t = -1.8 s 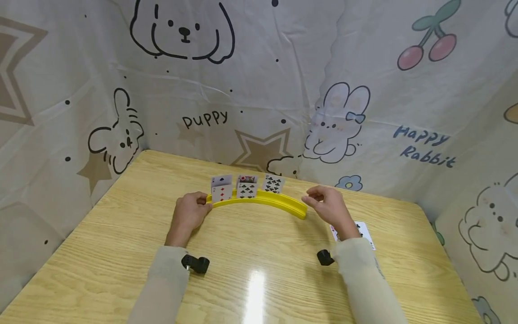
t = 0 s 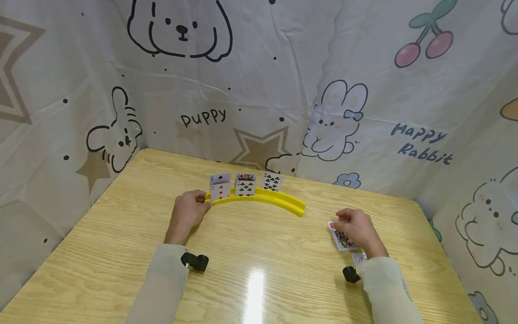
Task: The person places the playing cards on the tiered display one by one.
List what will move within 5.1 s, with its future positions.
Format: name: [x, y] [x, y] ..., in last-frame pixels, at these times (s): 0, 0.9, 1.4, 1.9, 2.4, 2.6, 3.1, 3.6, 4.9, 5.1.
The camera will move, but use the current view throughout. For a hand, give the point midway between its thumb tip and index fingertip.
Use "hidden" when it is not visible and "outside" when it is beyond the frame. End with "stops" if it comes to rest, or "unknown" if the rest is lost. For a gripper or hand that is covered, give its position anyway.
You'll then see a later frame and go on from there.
queen of hearts playing card: [343, 237] [343, 236] [344, 237] [343, 237] [342, 236] [341, 234] [334, 229] [328, 222] [300, 206] [297, 205]
right hand: [331, 217] [338, 222] [339, 223] [339, 223] [337, 222] [337, 219] [335, 216] [330, 212] [306, 200] [304, 199]

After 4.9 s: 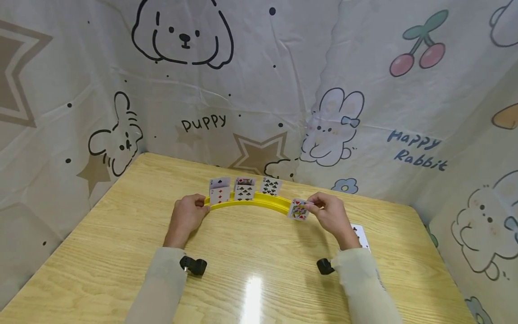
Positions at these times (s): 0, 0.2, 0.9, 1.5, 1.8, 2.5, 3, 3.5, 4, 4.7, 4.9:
queen of hearts playing card: [299, 210] [296, 209] [283, 202] [273, 197] stops
right hand: [304, 204] [302, 203] [288, 197] [277, 193] [276, 192] [273, 192] [272, 194] [277, 194] [286, 200] [301, 211] [304, 213]

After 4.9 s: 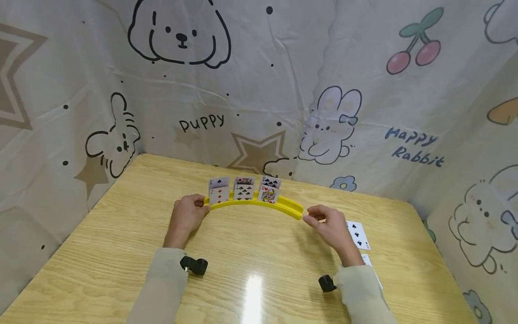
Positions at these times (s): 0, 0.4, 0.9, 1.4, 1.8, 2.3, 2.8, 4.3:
right hand: [304, 212] [309, 218] [317, 225] [325, 233] [333, 239] [343, 245] [355, 253] [359, 256]

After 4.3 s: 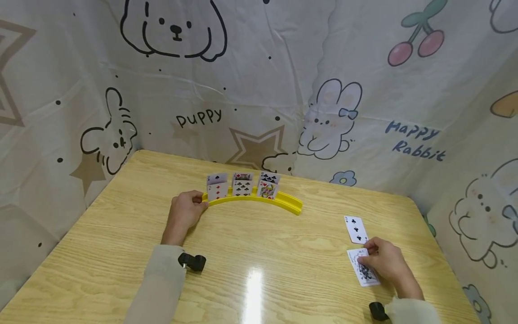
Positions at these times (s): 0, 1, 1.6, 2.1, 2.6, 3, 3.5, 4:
joker playing card: [363, 267] [354, 256] [340, 234] [328, 226] [319, 218] [312, 209] [300, 200] [295, 190]
right hand: [358, 251] [356, 242] [345, 224] [333, 216] [324, 209] [317, 202] [307, 194] [300, 185]

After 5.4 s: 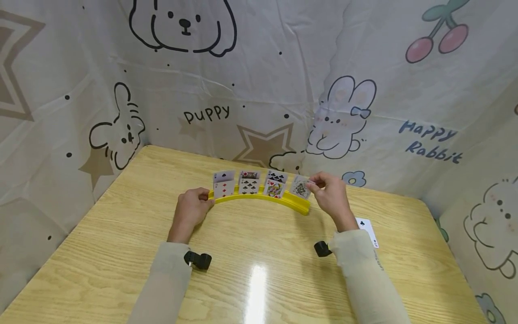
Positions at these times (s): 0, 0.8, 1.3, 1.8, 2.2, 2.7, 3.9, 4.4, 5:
right hand: [306, 182] [306, 188] [313, 197] [325, 205] [338, 212] [351, 216] [362, 217] [361, 219] [361, 222]

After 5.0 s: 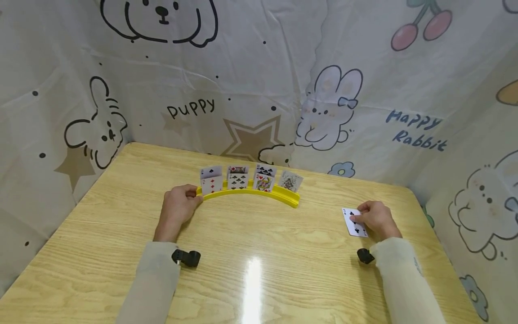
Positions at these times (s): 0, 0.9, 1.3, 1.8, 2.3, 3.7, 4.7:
three of clubs playing card: [355, 222] [355, 224] [354, 225] [354, 224] [353, 226] [341, 217] [311, 207]
right hand: [351, 213] [352, 214] [352, 214] [352, 214] [351, 214] [346, 203] [321, 198]

